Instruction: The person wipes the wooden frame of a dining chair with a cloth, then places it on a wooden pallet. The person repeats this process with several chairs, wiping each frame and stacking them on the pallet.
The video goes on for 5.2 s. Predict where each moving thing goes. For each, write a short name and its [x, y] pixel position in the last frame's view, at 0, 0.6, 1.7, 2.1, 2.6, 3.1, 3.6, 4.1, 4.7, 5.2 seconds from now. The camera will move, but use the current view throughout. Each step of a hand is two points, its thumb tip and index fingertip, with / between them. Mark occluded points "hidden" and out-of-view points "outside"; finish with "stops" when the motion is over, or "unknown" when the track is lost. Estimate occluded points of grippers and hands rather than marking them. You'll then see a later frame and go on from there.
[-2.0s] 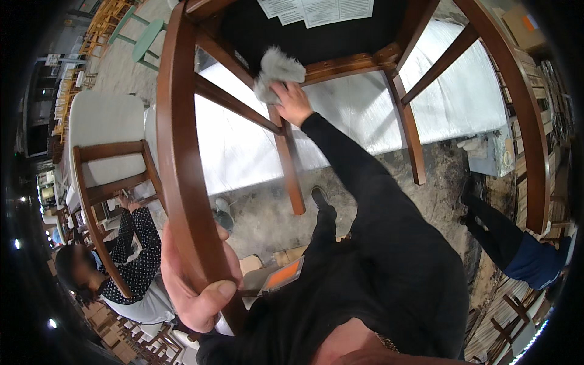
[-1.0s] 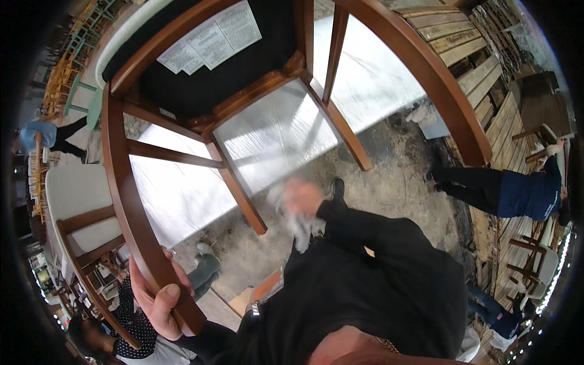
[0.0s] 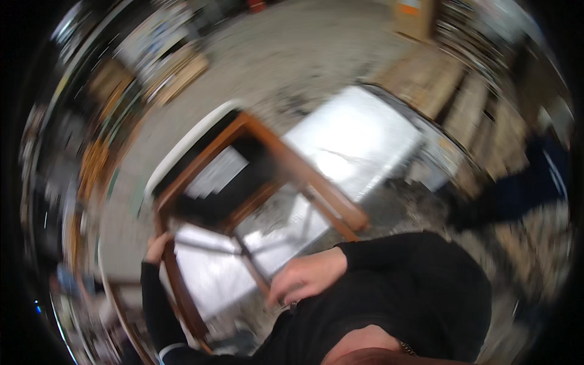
wooden dining chair with cream upholstery: [224, 182] [226, 185] [295, 199] [273, 195] [249, 204] [282, 238] [279, 206] [414, 24] [483, 28] [471, 21]
light grey wiping cloth: [292, 232] [274, 216] stops
left hand: [169, 234]/[170, 239] [169, 213]/[170, 218] [213, 259]/[213, 260] [207, 193]/[189, 214] [219, 205]/[221, 200] [221, 256]/[224, 252] [217, 128]/[225, 140] outside [418, 15]/[410, 24] [437, 27]/[425, 31]
right hand: [286, 301]/[269, 300] [241, 123]/[251, 128] [333, 145]/[339, 146] [305, 146]/[310, 140] [393, 221]/[353, 184] [318, 167]/[323, 180] [338, 137]/[334, 150] [460, 55]/[451, 59] [487, 46]/[493, 51] [476, 36]/[486, 40]

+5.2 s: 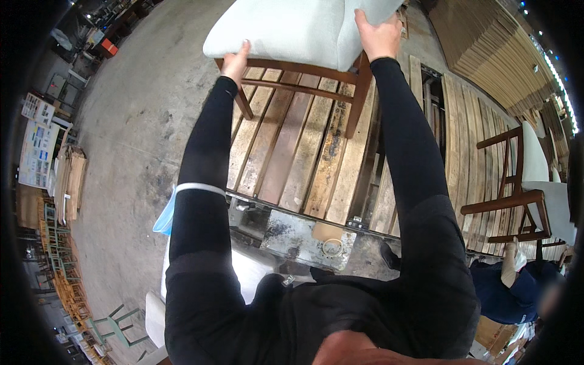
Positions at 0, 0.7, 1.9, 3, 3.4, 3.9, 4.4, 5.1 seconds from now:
wooden dining chair with cream upholstery: [283, 32] [301, 43] [290, 305] stops
wooden dining chair with cream upholstery: outside outside outside [160, 354] [162, 346] [159, 335] [158, 327] [155, 345]
light grey wiping cloth: hidden [198, 338] [212, 349] outside outside outside outside hidden
left hand: [245, 37]/[233, 51] [276, 313]/[275, 310] outside outside outside outside outside outside
right hand: [357, 11]/[386, 8] [384, 20]/[403, 29] [202, 330]/[200, 320] outside outside outside outside/[137, 357] outside

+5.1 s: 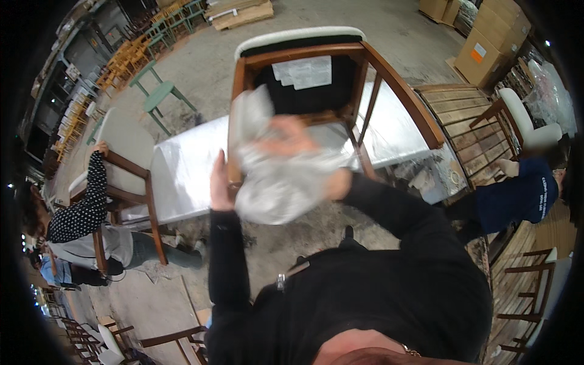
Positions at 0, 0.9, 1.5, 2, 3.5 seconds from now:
wooden dining chair with cream upholstery: [301, 82] [308, 65] [303, 74] [301, 77] [309, 76]
light grey wiping cloth: [274, 173] [258, 97] [252, 89] [341, 108] [265, 134]
left hand: [223, 151]/[241, 142] [240, 164]/[216, 138] [246, 150]/[217, 134] [250, 145]/[214, 138] [250, 141]/[215, 131]
right hand: [254, 168]/[250, 144] [249, 104]/[254, 93] [243, 113]/[239, 106] [321, 123]/[326, 114] [262, 136]/[271, 133]

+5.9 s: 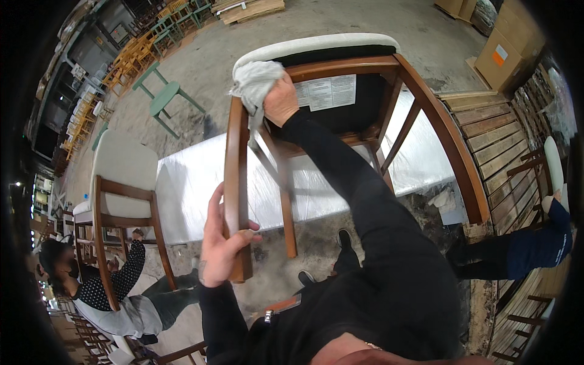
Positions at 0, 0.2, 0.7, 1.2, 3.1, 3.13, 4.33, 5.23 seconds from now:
light grey wiping cloth: [255, 84] [292, 82] [277, 81] [301, 86] [392, 107] [392, 106] [275, 137] [300, 149]
left hand: [246, 235]/[224, 180] [250, 238]/[225, 183] [251, 236]/[226, 182] [249, 234]/[225, 182] [249, 241]/[211, 196] [248, 241]/[211, 196] [249, 243]/[220, 189] [250, 236]/[218, 189]
right hand: [260, 93]/[256, 75] [306, 82]/[304, 70] [287, 77]/[287, 60] [306, 72]/[310, 60] [389, 87]/[390, 81] [392, 89]/[391, 81] [270, 132]/[271, 126] [309, 159]/[305, 156]

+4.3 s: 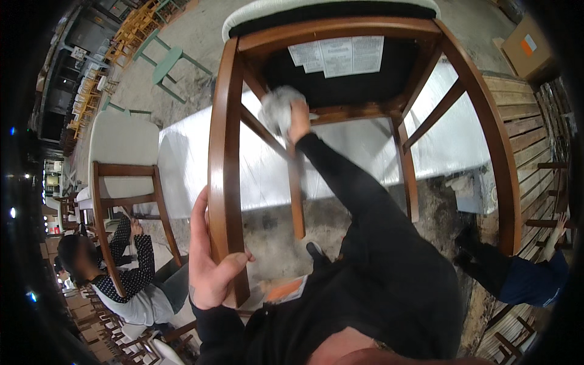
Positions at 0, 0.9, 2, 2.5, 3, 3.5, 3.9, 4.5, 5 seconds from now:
wooden dining chair with cream upholstery: [338, 71] [336, 74] [346, 68] [345, 66] [346, 65] [331, 71] [343, 86] [355, 94] [375, 92]
light grey wiping cloth: [281, 109] [311, 124] [360, 91] [409, 56] [323, 60] [404, 43] [336, 141] stops
left hand: [240, 264]/[206, 190] [240, 260]/[205, 190] [236, 256]/[205, 188] [235, 253]/[209, 183] [239, 260]/[208, 188] [246, 252]/[214, 181] [243, 231]/[221, 170] [240, 209]/[222, 157] [308, 241]/[283, 202]
right hand: [276, 102]/[277, 95] [322, 131]/[318, 127] [379, 99]/[380, 92] [404, 49]/[402, 43] [348, 53]/[358, 45] [346, 43]/[357, 32] [334, 161]/[333, 141] [533, 139]/[525, 122] [478, 92]/[469, 48]

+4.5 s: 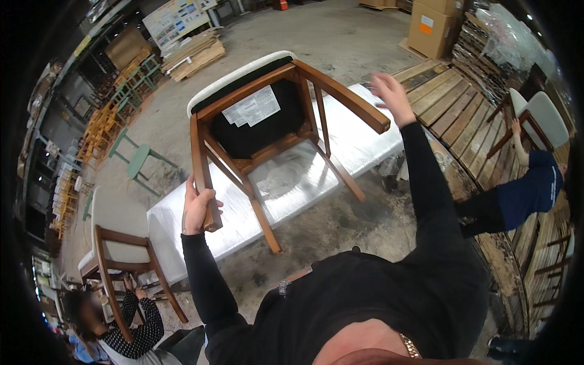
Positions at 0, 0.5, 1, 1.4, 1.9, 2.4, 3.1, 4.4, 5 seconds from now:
wooden dining chair with cream upholstery: [254, 119] [264, 114] [270, 117] [301, 137] [300, 138] [296, 143] [307, 148] [407, 77] [469, 65]
left hand: [212, 193]/[198, 175] [253, 197]/[236, 187] [265, 221]/[239, 205] [317, 300]/[277, 282] [278, 276]/[263, 256] [235, 156]/[232, 173] [262, 148]/[266, 158] [335, 125]/[326, 138] outside
right hand: [371, 77]/[373, 76] [340, 85]/[323, 64] [334, 84]/[340, 83] [399, 150]/[399, 133] [393, 133]/[393, 117] [400, 144]/[398, 124] [362, 98]/[375, 115] [498, 113]/[492, 109] [511, 85]/[510, 81]

